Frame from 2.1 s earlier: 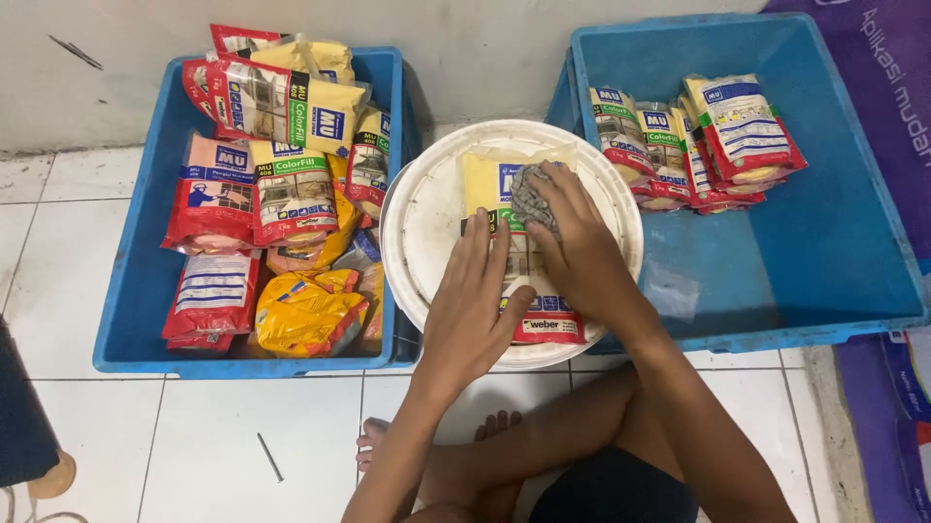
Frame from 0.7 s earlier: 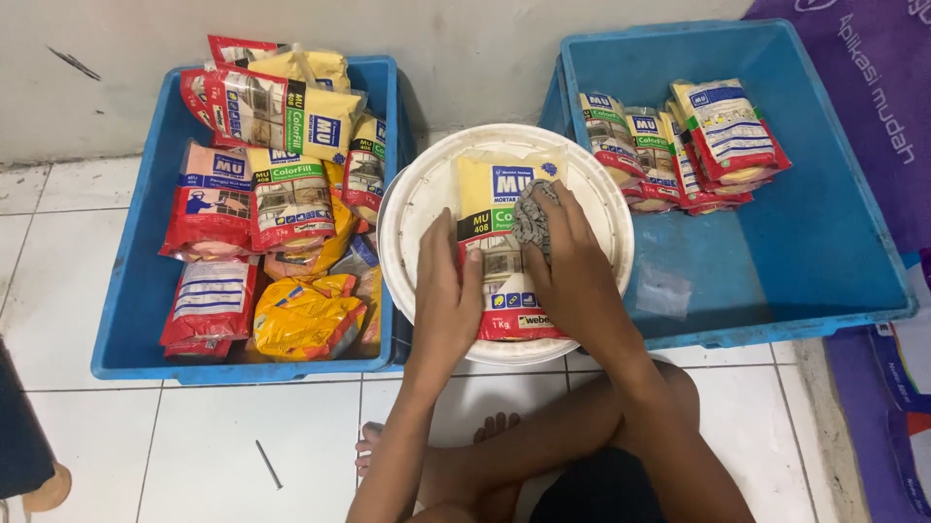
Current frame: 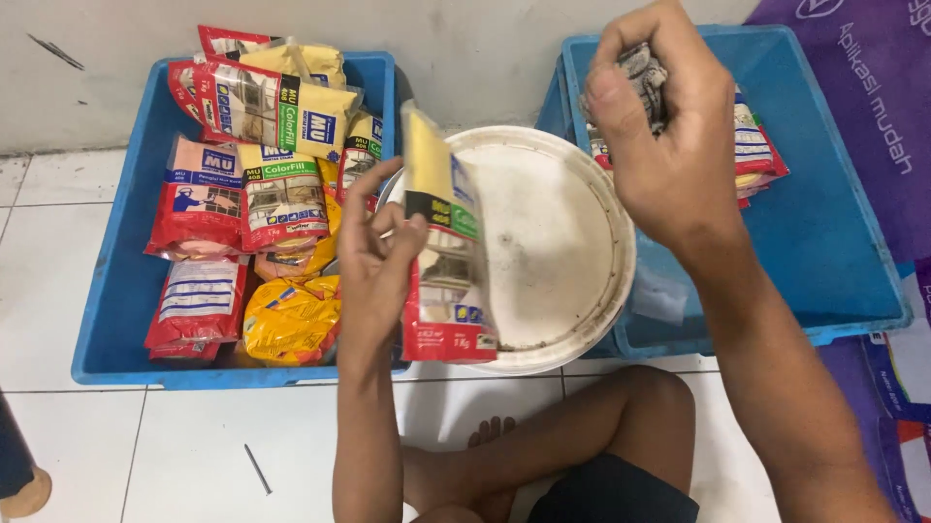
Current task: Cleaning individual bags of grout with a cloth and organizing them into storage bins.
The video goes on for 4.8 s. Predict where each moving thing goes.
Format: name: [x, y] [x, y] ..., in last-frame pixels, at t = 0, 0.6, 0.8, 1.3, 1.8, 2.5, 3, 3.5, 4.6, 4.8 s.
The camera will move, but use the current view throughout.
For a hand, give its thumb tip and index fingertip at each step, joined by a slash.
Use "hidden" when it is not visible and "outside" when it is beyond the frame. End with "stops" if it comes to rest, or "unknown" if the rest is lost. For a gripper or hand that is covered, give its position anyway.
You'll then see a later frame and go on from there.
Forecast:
yellow and red MU ColorFill grout bag: [445, 241] [428, 246] [436, 244] [441, 239] [443, 239] [482, 257] [478, 256] [409, 256] [397, 255] [402, 253]
grey checked cloth: [633, 90] [505, 241] [509, 260] [528, 261] [542, 272] [555, 228] [529, 247] [717, 76] [551, 128] [526, 136]
left hand: [424, 218]/[398, 168] [377, 234]/[375, 200] [388, 231]/[393, 196] [468, 238]/[441, 196] [470, 238]/[442, 196] [503, 263]/[475, 212] [446, 240]/[410, 207] [395, 221]/[354, 166] [372, 228]/[327, 175] [376, 227]/[331, 173]
right hand: [596, 67]/[598, 82] [490, 204]/[509, 257] [484, 275]/[487, 242] [523, 291]/[513, 238] [516, 275]/[523, 241] [548, 232]/[547, 188] [537, 264]/[511, 211] [641, 91]/[626, 88] unknown

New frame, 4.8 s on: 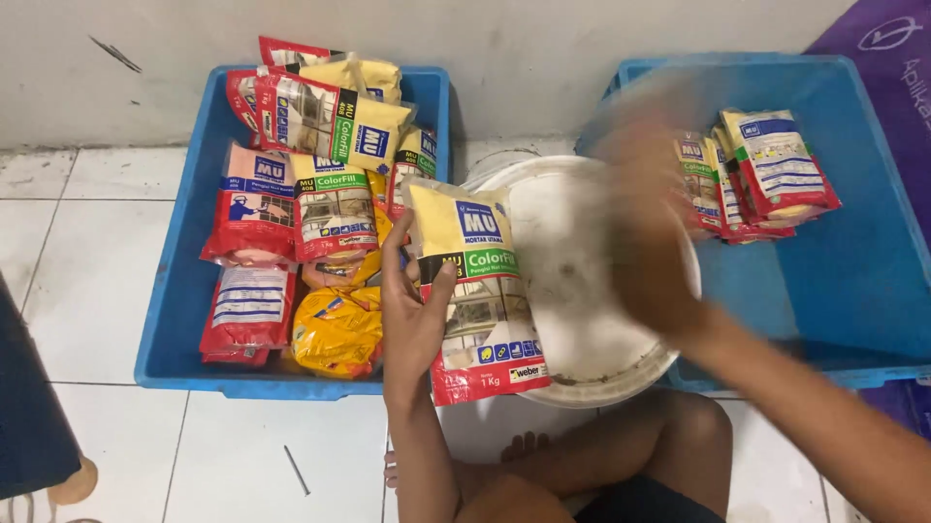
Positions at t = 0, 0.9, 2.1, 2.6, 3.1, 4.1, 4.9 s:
yellow and red MU ColorFill grout bag: [476, 289] [465, 297] [579, 306] [582, 304] [582, 301] [579, 320] [568, 305]
grey checked cloth: [637, 203] [535, 213] [603, 263] [569, 242] [545, 228] [529, 239] [594, 260]
left hand: [454, 264]/[408, 207] [442, 268]/[400, 217] [541, 283]/[521, 245] [615, 360]/[600, 302] [598, 357]/[590, 298] [591, 354]/[580, 291] [588, 342]/[579, 281]
right hand: [546, 181]/[439, 103] [580, 253]/[537, 174] [617, 290]/[605, 229] [557, 252]/[542, 214] [547, 231]/[527, 207] [536, 234]/[513, 217] [594, 269]/[581, 224]

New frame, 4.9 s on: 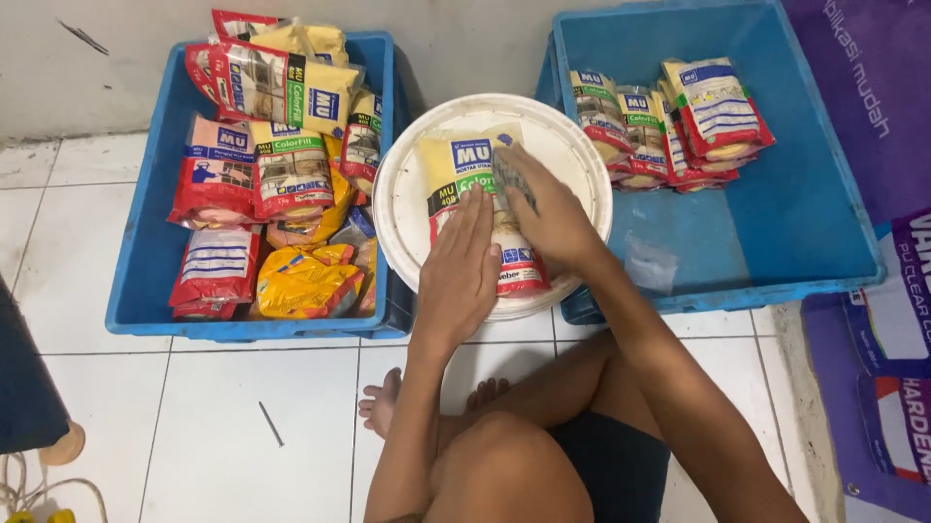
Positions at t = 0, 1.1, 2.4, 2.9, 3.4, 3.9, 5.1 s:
grey checked cloth: [511, 177] [505, 134] [513, 244] [501, 127] [505, 242] [491, 131] [500, 142]
left hand: [497, 241]/[492, 192] [479, 195]/[469, 152] [476, 195]/[462, 148] [480, 192]/[468, 150] [477, 194]/[468, 151] [464, 181]/[465, 148] [436, 188]/[424, 153]
right hand: [508, 183]/[498, 146] [499, 144]/[503, 115] [505, 271]/[517, 220] [495, 136]/[506, 107] [501, 256]/[505, 206] [481, 139]/[486, 110] [493, 151]/[499, 115]

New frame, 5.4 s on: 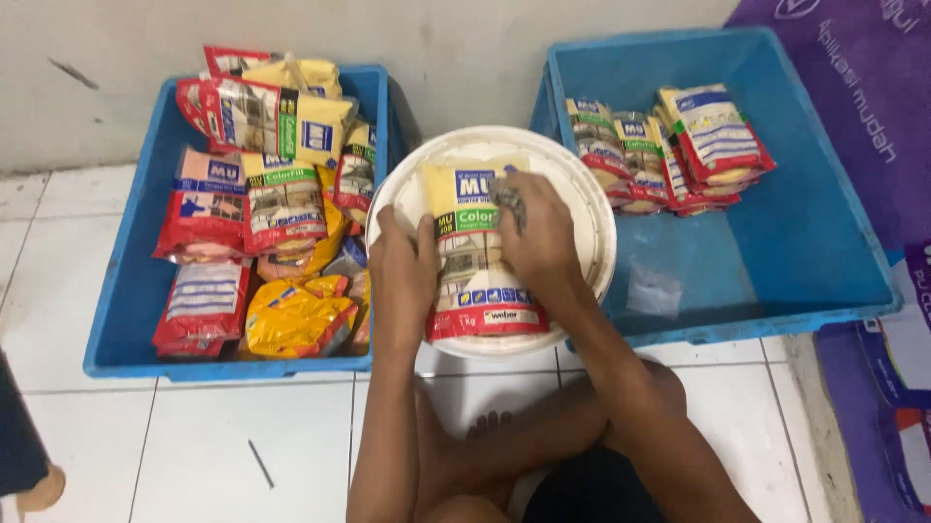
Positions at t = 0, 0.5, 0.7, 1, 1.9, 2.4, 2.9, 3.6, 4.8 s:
yellow and red MU ColorFill grout bag: [482, 247] [480, 259] [456, 255] [394, 249] [396, 264] [407, 251] stops
grey checked cloth: [509, 200] [509, 200] [507, 229] [501, 196] [469, 216] [489, 251] [490, 245] [495, 235] [516, 235]
left hand: [430, 227]/[400, 224] [436, 235]/[418, 223] [403, 232]/[389, 218] [338, 223]/[316, 215] [309, 256]/[319, 232] [325, 224]/[388, 240] [314, 225]/[384, 256] stops
right hand: [502, 224]/[501, 198] [490, 186]/[506, 204] [490, 231]/[505, 206] [498, 193]/[486, 140] [455, 248]/[452, 209] [466, 290]/[466, 232] [488, 272]/[478, 230] [486, 243]/[479, 198] [515, 261]/[498, 220]

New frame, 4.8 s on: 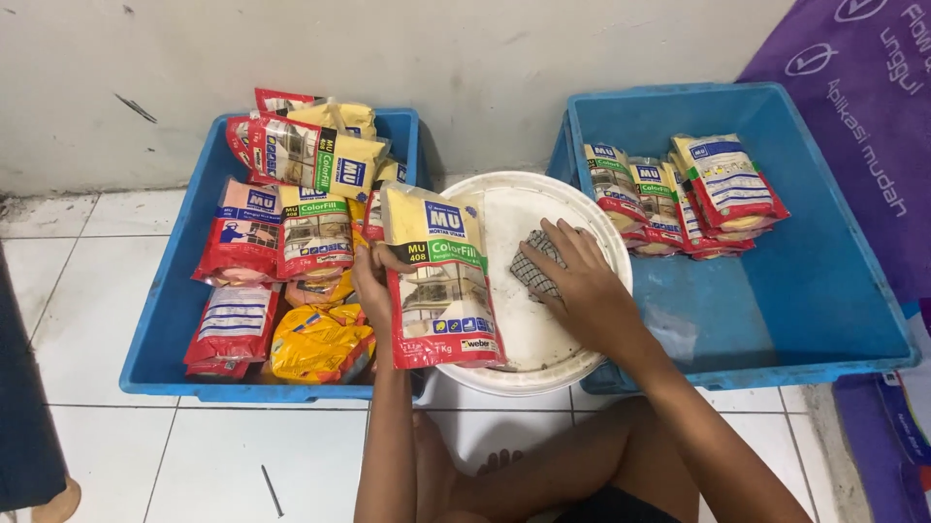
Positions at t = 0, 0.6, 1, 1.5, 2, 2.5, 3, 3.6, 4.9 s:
grey checked cloth: [537, 263] [595, 165] [776, 204] [554, 232] [524, 275] [529, 270] [534, 264] [651, 224] [871, 289]
right hand: [535, 288]/[520, 248] [602, 195]/[589, 118] [682, 217]/[710, 181] [544, 243]/[531, 200] [532, 302]/[507, 257] [538, 297]/[509, 254] [553, 293]/[514, 257] [585, 256]/[559, 218] [769, 224]/[760, 230]

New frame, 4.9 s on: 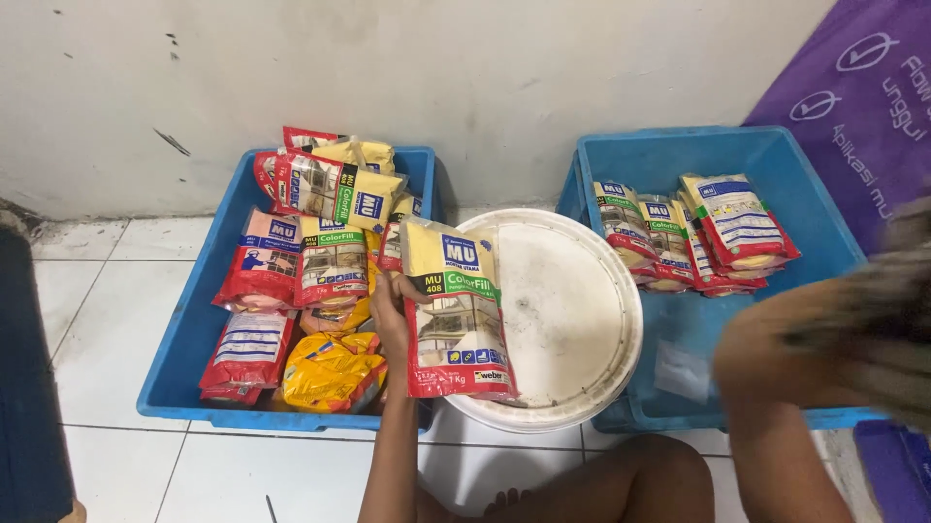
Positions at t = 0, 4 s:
grey checked cloth: [880, 327] [525, 304]
right hand: [777, 262]/[768, 268] [559, 314]/[551, 290]

